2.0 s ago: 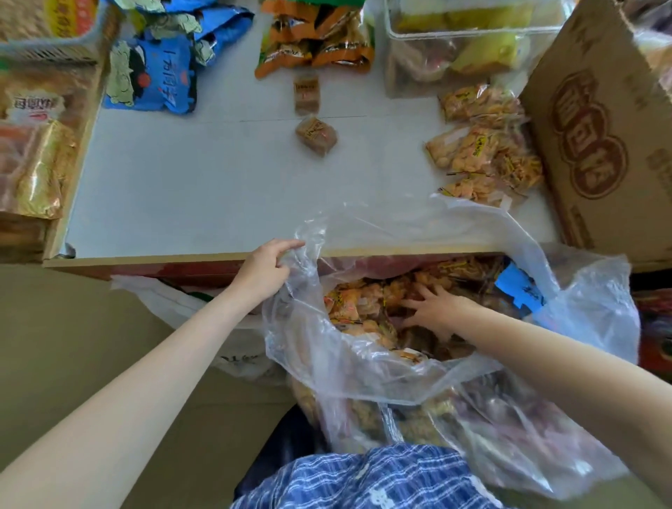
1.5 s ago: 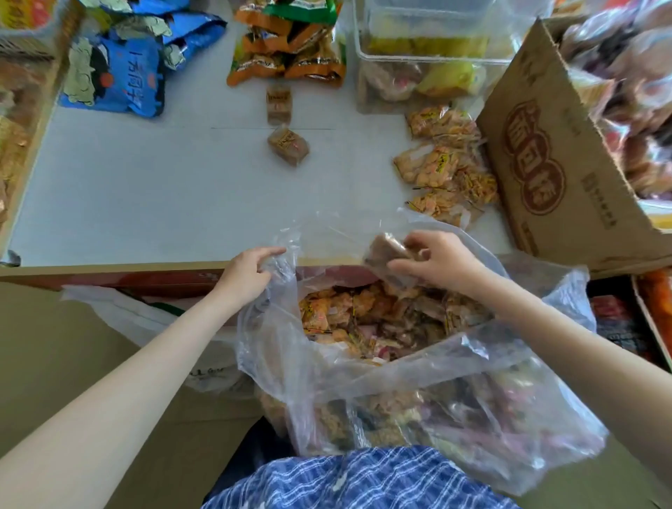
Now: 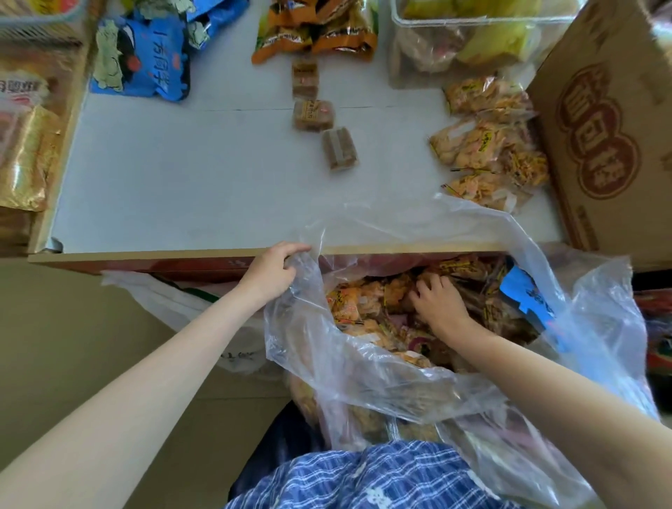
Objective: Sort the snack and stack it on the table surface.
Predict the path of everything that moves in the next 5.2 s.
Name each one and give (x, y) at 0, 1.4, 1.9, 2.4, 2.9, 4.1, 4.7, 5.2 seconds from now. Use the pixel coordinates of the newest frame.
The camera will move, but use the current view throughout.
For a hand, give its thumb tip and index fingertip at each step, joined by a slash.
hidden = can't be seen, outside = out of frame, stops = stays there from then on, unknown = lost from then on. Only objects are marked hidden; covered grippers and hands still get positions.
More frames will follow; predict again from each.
clear packet of orange crackers: hidden (342, 302) (525, 98) (551, 127) stops
clear packet of orange crackers: hidden hidden (363, 306) (365, 307) (401, 262) (506, 113) stops
clear packet of orange crackers: hidden hidden hidden hidden hidden (399, 238) (524, 63) (524, 63)
clear packet of orange crackers: hidden hidden hidden hidden (425, 337) (425, 337) (425, 337) (413, 283)
left hand: (286, 264)/(309, 242) (285, 266)/(307, 244) (296, 253)/(319, 226) (283, 264)/(302, 240) (283, 254)/(307, 229) (282, 253)/(306, 230) (289, 253)/(311, 226) (294, 247)/(316, 221)
right hand: (424, 302)/(415, 286) (345, 310)/(348, 302) (548, 98)/(549, 92) (374, 308)/(363, 288) (410, 274)/(402, 241) (429, 218)/(423, 213) (434, 227)/(419, 217) (424, 254)/(414, 255)

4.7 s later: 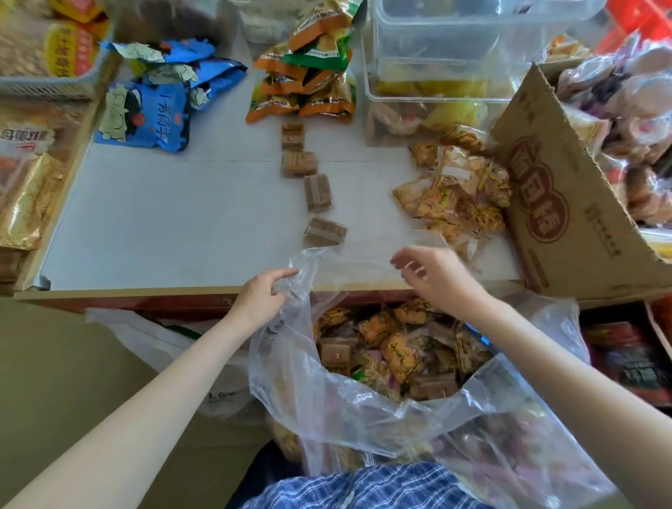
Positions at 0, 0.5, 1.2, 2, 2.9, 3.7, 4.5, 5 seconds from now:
clear packet of orange crackers: (400, 356) (386, 316) (466, 140) stops
clear packet of orange crackers: (377, 327) (377, 327) (377, 327) (379, 330) (438, 212) (490, 149) stops
clear packet of orange crackers: hidden hidden hidden hidden hidden hidden (464, 155) (370, 172)
left hand: (275, 290)/(296, 265) (280, 284)/(301, 260) (280, 292)/(300, 268) (287, 295)/(310, 277) (304, 271)/(323, 251) (288, 281)/(308, 259) (301, 277)/(322, 256) (299, 291)/(318, 269)
right hand: (405, 266)/(392, 257) (398, 291)/(388, 292) (402, 295)/(390, 286) (388, 306)/(380, 306) (466, 203)/(466, 201) (398, 328)/(383, 318) (495, 141)/(497, 130) (395, 312)/(412, 308)

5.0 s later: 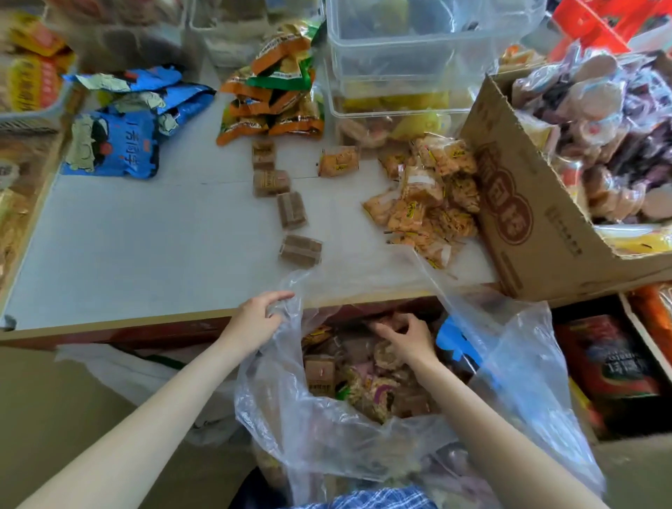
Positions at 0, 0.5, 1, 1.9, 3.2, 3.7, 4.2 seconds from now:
large clear plastic bag of snacks: (404, 404) (402, 404) (390, 404) (374, 395) (413, 403) (399, 399) (366, 396)
clear packet of orange crackers: (338, 161) (338, 161) (338, 161) (325, 185) (372, 188) stops
clear packet of orange crackers: (388, 324) (378, 330) (418, 165) (373, 167) stops
brown wrapped cake block: (320, 375) (320, 375) (320, 375) (320, 375) (320, 375) (329, 252) (278, 205)
left hand: (273, 312)/(291, 288) (271, 314)/(291, 295) (271, 298)/(292, 274) (250, 290)/(269, 272) (267, 363)/(265, 308) (241, 339)/(250, 303) (233, 315)/(246, 297)
right hand: (374, 325)/(392, 319) (386, 323)/(385, 320) (438, 162)/(439, 160) (325, 207)/(315, 190) (332, 360)/(329, 336) (337, 245)/(351, 237) (291, 213)/(302, 207)

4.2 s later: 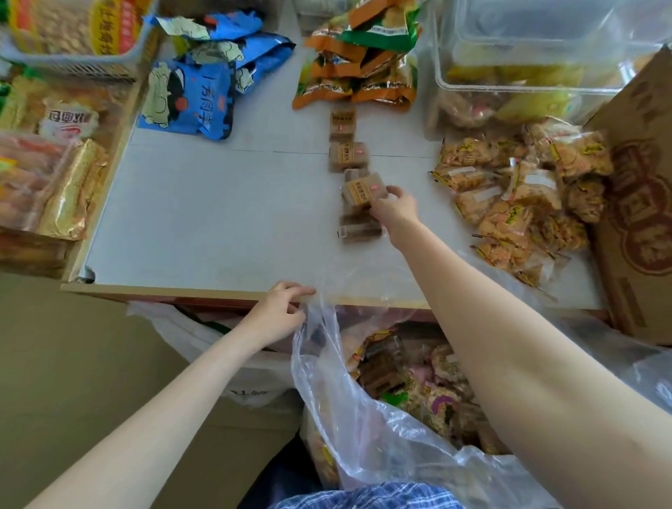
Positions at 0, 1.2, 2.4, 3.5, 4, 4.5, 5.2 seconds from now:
large clear plastic bag of snacks: (441, 420) (483, 446) (488, 434) (462, 434) (483, 423) (486, 438) (484, 437)
brown wrapped cake block: (363, 191) (333, 193) stops
brown wrapped cake block: hidden (485, 428) (368, 226) stops
clear packet of orange crackers: hidden hidden hidden hidden (357, 361) (473, 216) (437, 229)
left hand: (303, 306)/(316, 286) (335, 386)/(339, 310) (366, 377)/(354, 309) (305, 351)/(325, 307) (330, 352)/(331, 309) (340, 337)/(344, 294) (343, 331)/(320, 291)
right hand: (373, 200)/(383, 192) (492, 439)/(459, 396) (452, 380)/(437, 369) (374, 224)/(387, 194) (360, 370)/(355, 347) (512, 224)/(519, 230) (469, 256)/(455, 248)

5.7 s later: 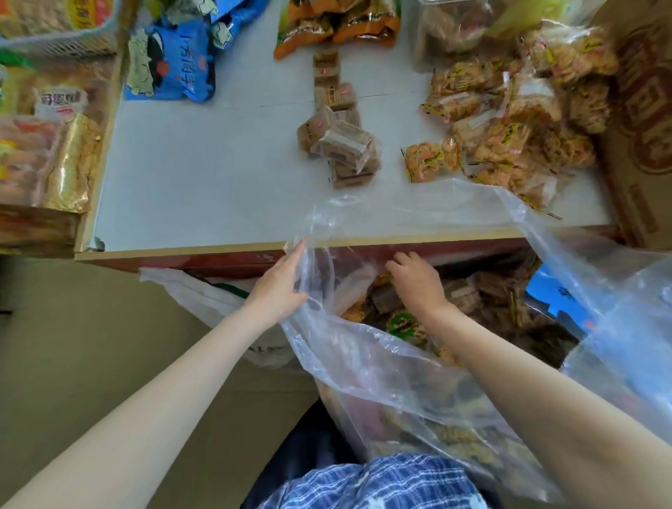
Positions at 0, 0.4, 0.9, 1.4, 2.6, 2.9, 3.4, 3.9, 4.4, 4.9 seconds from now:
large clear plastic bag of snacks: (472, 346) (474, 352) (482, 356) (475, 341) (473, 345) (466, 331) (452, 318) (443, 313) (410, 325) (422, 311)
clear packet of orange crackers: (384, 279) (431, 181) (441, 117) stops
clear packet of orange crackers: (355, 312) (355, 312) (355, 312) (336, 337) (394, 126) stops
blue cartoon snack pouch: (559, 297) (559, 297) (559, 297) (559, 297) (559, 297) (559, 297) (559, 297) (559, 297) (559, 297) outside
left hand: (304, 290)/(306, 230) (328, 274)/(319, 220) (358, 289)/(332, 234) (308, 339)/(307, 263) (347, 282)/(346, 237) (374, 357)/(364, 287) (450, 425)/(450, 324) (583, 400)/(605, 299) (513, 301)/(513, 229) (500, 277)/(494, 208)
right hand: (404, 296)/(397, 283) (475, 158)/(476, 160) (444, 183)/(441, 179) (345, 327)/(348, 317) (490, 187)/(476, 170) (513, 367)/(495, 305) (623, 373)/(626, 259) outside (663, 381)/(662, 290) (668, 232)/(645, 187)

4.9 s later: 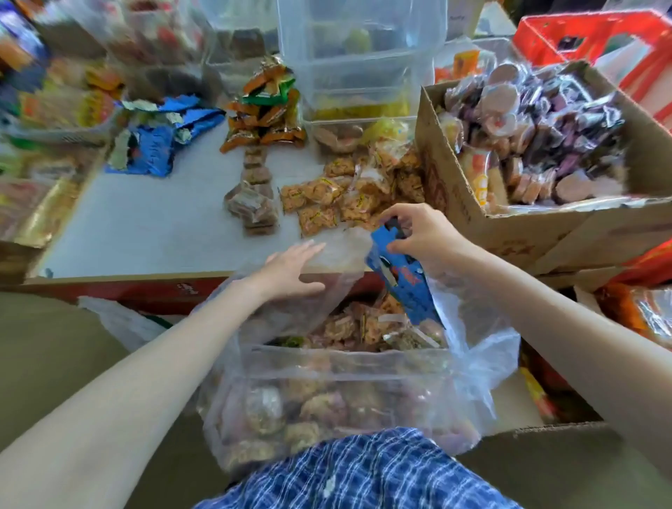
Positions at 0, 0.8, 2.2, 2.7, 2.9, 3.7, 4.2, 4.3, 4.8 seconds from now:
large clear plastic bag of snacks: (352, 362) (382, 353) (382, 353) (382, 353) (382, 353) (375, 359) (349, 372) (346, 368) (357, 375)
blue cartoon snack pouch: (402, 275) (191, 171) (138, 76) (153, 118) stops
left hand: (323, 284)/(324, 240) (148, 166)/(151, 161) (109, 189)/(118, 188) (133, 203)/(142, 199) (157, 208)/(166, 202) (261, 320)/(274, 291) (360, 337)/(374, 305) (352, 337)/(366, 323) (316, 290)/(335, 260)
right hand: (388, 243)/(377, 219) (211, 155)/(229, 140) (149, 76)/(152, 70) (192, 149)/(196, 147) (220, 164)/(220, 164) (359, 339)/(359, 302) (435, 358)/(462, 307) (430, 316)/(457, 279) (370, 321)/(354, 298)

